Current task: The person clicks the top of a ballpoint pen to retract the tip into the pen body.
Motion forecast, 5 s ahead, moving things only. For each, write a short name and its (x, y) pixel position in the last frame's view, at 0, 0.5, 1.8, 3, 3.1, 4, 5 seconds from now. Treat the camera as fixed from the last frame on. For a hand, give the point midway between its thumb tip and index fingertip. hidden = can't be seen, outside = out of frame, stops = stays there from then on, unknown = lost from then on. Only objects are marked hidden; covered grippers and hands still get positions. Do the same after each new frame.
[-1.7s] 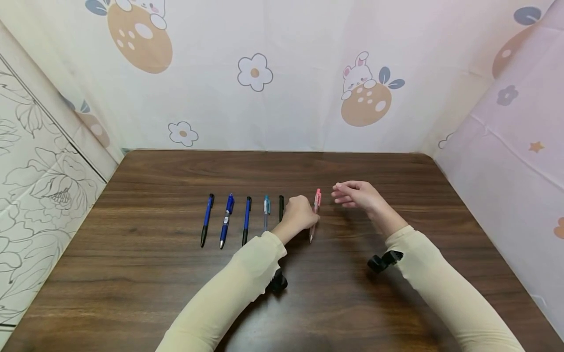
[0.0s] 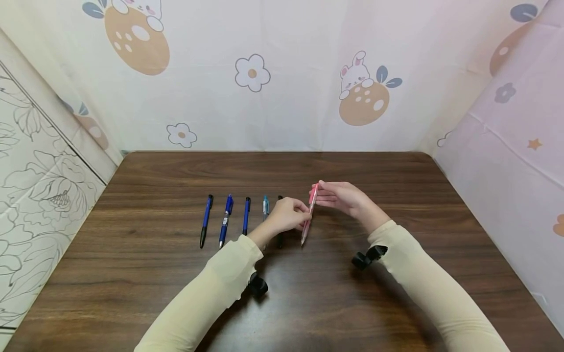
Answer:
pink ballpoint pen: (309, 214) (308, 216) (301, 218) (297, 220) (298, 220) (298, 222) (298, 216)
right hand: (325, 185) (319, 184) (308, 184) (301, 189) (301, 189) (301, 188) (302, 183)

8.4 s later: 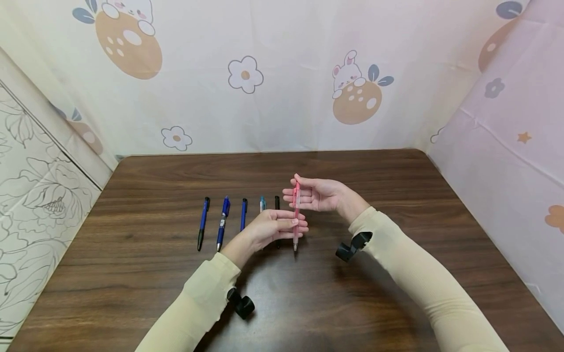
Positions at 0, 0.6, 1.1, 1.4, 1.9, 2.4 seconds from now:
right hand: (301, 178) (302, 181) (305, 182) (306, 184) (316, 184) (321, 184)

